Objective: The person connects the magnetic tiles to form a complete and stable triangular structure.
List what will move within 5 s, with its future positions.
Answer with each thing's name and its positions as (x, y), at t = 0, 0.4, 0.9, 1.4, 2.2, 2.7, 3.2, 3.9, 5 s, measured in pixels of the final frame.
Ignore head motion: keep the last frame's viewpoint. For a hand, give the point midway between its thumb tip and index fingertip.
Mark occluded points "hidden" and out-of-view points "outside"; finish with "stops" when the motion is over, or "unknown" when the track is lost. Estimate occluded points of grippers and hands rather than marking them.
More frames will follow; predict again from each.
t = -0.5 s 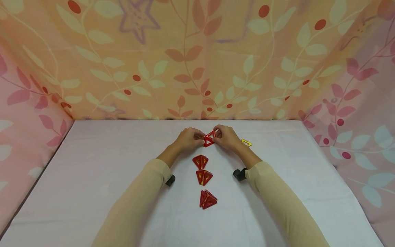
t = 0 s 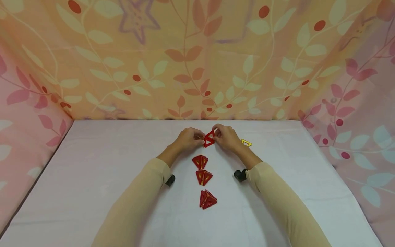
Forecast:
yellow triangular magnetic tile: (246, 143) (246, 143) (246, 143) (246, 143) (246, 143) (246, 143) (246, 143) (246, 144) (234, 144)
right hand: (212, 134) (211, 137) (210, 140) (210, 140) (210, 140) (210, 141) (239, 140) (248, 143) (236, 144)

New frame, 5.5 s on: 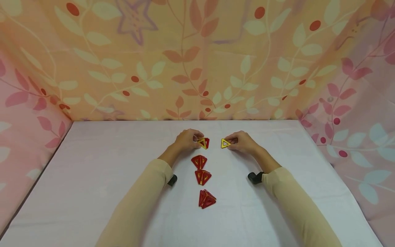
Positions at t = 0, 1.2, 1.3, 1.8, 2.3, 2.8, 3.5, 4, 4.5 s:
yellow triangular magnetic tile: (225, 143) (218, 144) (218, 144) (212, 143) (212, 143) (211, 143) stops
right hand: (227, 144) (219, 144) (219, 144) (214, 145) (213, 144) (213, 144) (212, 144) (210, 142) (208, 141)

